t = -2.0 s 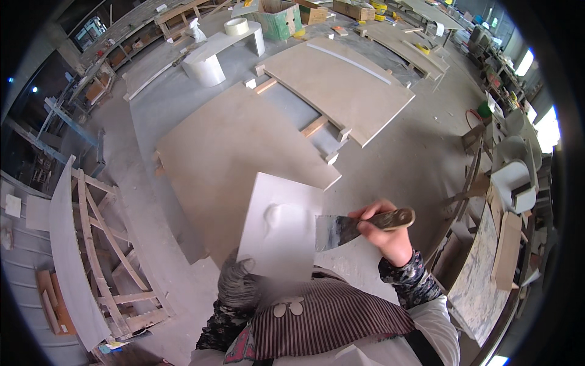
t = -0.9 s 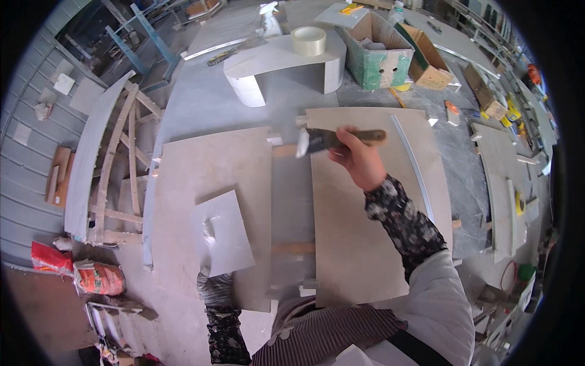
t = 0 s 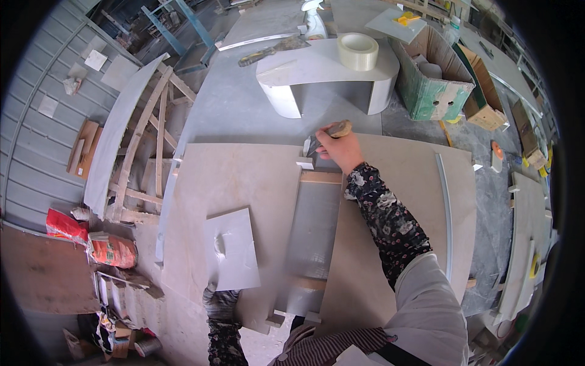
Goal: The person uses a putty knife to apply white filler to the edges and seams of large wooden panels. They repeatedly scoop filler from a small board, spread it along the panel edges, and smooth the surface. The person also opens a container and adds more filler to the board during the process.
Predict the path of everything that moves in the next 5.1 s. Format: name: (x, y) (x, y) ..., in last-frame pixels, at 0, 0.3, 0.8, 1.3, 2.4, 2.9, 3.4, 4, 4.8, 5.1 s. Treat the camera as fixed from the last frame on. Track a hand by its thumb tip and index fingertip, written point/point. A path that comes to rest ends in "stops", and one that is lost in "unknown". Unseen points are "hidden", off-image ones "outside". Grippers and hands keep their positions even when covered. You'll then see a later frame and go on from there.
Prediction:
putty knife with wooden handle: (325, 136) (326, 131) (328, 189) (321, 188) (310, 239) (325, 267) (300, 306) (284, 315) outside (309, 344)
left hand: (212, 284)/(221, 265) (212, 284)/(221, 264) (212, 283)/(222, 264) (213, 283)/(223, 263) (211, 278)/(220, 257) (212, 274)/(220, 256) stops
right hand: (319, 132)/(319, 134) (320, 124)/(321, 126) (320, 187)/(323, 184) (314, 187)/(317, 183) (300, 240)/(301, 235) (313, 270)/(316, 262) (291, 309)/(293, 302) (276, 316)/(277, 309) outside/(351, 365) (323, 344)/(317, 338)

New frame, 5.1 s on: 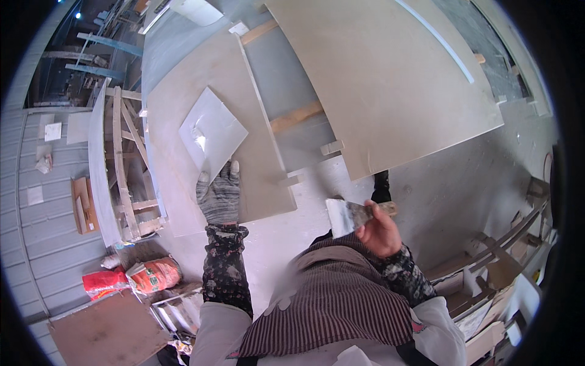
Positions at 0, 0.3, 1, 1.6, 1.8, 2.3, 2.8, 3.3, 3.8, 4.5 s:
white rectangular filler board: (212, 134) (211, 132) (208, 133) (209, 132) (210, 132) (212, 132) (216, 133) (259, 206) (248, 205) (243, 209)
putty knife with wooden handle: (361, 214) (319, 204) (304, 205) (344, 212) (339, 201) (337, 211) (368, 224) (346, 206) (369, 217) (349, 206)
left hand: (203, 175)/(211, 153) (200, 176)/(208, 153) (195, 176)/(208, 154) (196, 173)/(209, 152) (199, 172)/(212, 151) (203, 169)/(212, 148) (211, 168)/(218, 152) (230, 258)/(251, 229) (229, 256)/(245, 230) (251, 275)/(253, 240)
right hand: (377, 206)/(366, 202) (332, 197)/(325, 195) (315, 197)/(308, 197) (350, 206)/(347, 204) (345, 194)/(341, 194) (338, 203)/(332, 204) (379, 223)/(371, 213) (356, 205)/(351, 193) (375, 218)/(375, 204) (356, 209)/(359, 195)

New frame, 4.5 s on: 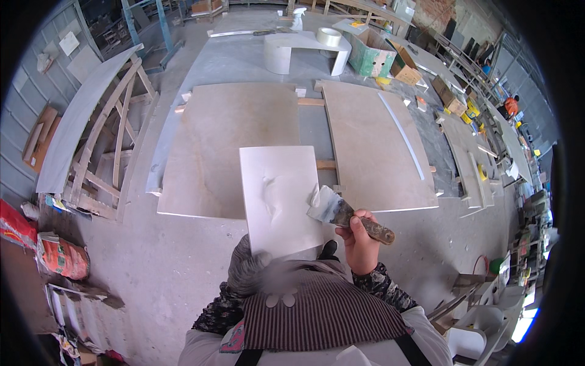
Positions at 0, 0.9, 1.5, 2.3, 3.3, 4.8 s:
white rectangular filler board: (282, 199) (293, 233) (281, 209) (278, 212) (246, 246) (248, 253)
putty knife with wooden handle: (350, 218) (328, 205) (315, 229) (323, 240) (360, 206) (354, 152)
left hand: (266, 255)/(267, 232) (261, 257)/(273, 236) (247, 237)/(263, 218) (248, 236)/(262, 221) (219, 295)/(221, 273) (225, 306)/(226, 288)
right hand: (356, 218)/(357, 213) (329, 217)/(319, 207) (317, 253)/(313, 224) (328, 256)/(320, 242) (358, 210)/(357, 208) (349, 155)/(349, 155)

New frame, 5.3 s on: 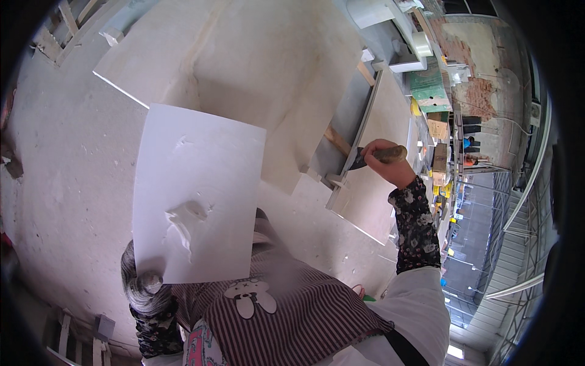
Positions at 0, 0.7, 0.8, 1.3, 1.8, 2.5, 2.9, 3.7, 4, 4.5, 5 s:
white rectangular filler board: (198, 195) (267, 178) (274, 178) (290, 157) (311, 71) (292, 50) (289, 50) (286, 53) (286, 53) (288, 50) (281, 54)
putty knife with wooden handle: (375, 156) (354, 230) (346, 234) (353, 226) (408, 136) (391, 110) (385, 114) (397, 75) (396, 75) (414, 61) (391, 56)
left hand: (151, 277)/(146, 229) (214, 247)/(224, 201) (220, 247)/(228, 201) (240, 221)/(244, 180) (301, 103)/(280, 84) (290, 77)/(268, 70) (294, 75)/(267, 72) (284, 82)/(262, 73) (285, 83)/(263, 73) (291, 73)/(265, 73) (282, 88)/(258, 74)
right hand: (368, 157)/(368, 157) (355, 246)/(353, 231) (343, 249)/(344, 237) (342, 232)/(345, 229) (400, 132)/(402, 131) (382, 112)/(382, 109) (378, 116)/(379, 114) (392, 73)/(391, 72) (390, 75)/(388, 75) (407, 58)/(406, 57) (385, 56)/(383, 56)

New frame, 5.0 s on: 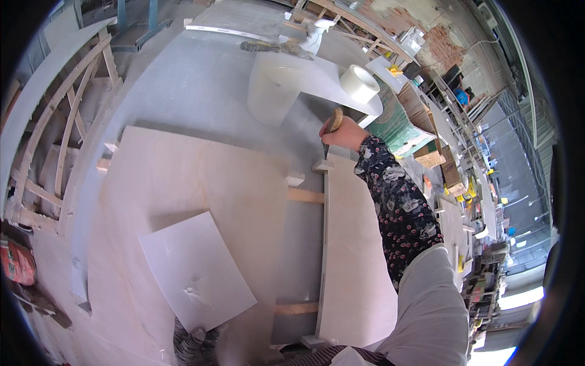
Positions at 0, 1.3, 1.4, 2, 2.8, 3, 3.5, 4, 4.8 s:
white rectangular filler board: (197, 271) (196, 272) (197, 271) (197, 272) (195, 271) (194, 271) (196, 271) (238, 305) (386, 347)
putty knife with wooden handle: (332, 131) (351, 135) (353, 133) (357, 129) (382, 152) (383, 149) (389, 147) (363, 293) (428, 357)
left hand: (204, 330)/(191, 297) (202, 329)/(189, 301) (202, 329)/(190, 301) (202, 330)/(189, 300) (199, 329)/(185, 301) (200, 329)/(185, 300) (200, 329)/(186, 298) outside/(218, 321) outside/(353, 364)
right hand: (325, 139)/(324, 137) (344, 125)/(349, 142) (347, 124)/(352, 140) (351, 122)/(355, 138) (377, 145)/(380, 159) (379, 143)/(382, 157) (386, 136)/(387, 150) (377, 297)/(365, 286) (428, 360)/(430, 356)

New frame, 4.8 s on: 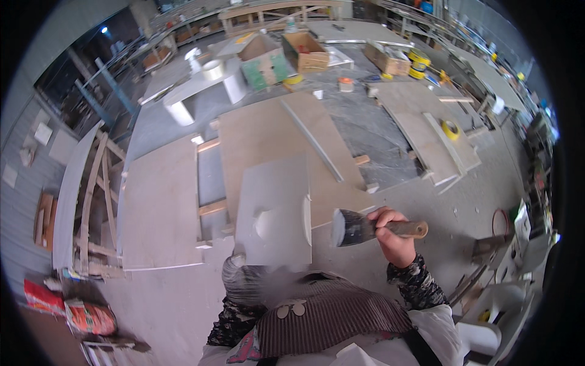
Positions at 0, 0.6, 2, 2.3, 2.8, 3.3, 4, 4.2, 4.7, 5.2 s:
white rectangular filler board: (274, 211) (314, 196) (270, 200) (271, 199) (308, 193) (335, 189) (300, 189) (287, 183) (282, 180) (284, 207)
putty knife with wooden handle: (377, 228) (390, 229) (361, 221) (363, 229) (404, 213) (387, 202) (398, 193) (410, 177) (388, 163) (371, 159)
left hand: (237, 257)/(249, 235) (271, 237)/(279, 214) (251, 235)/(250, 213) (252, 236)/(251, 213) (292, 226)/(280, 210) (317, 225)/(309, 209) (274, 222)/(272, 206) (259, 217)/(259, 200) (276, 216)/(264, 204) (291, 242)/(273, 233)
right hand: (380, 233)/(381, 227) (382, 234)/(385, 227) (364, 215)/(360, 215) (365, 223)/(363, 223) (410, 209)/(405, 206) (381, 202)/(380, 194) (398, 188)/(397, 183) (413, 175)/(412, 173) (388, 153)/(382, 159) (367, 153)/(363, 157)

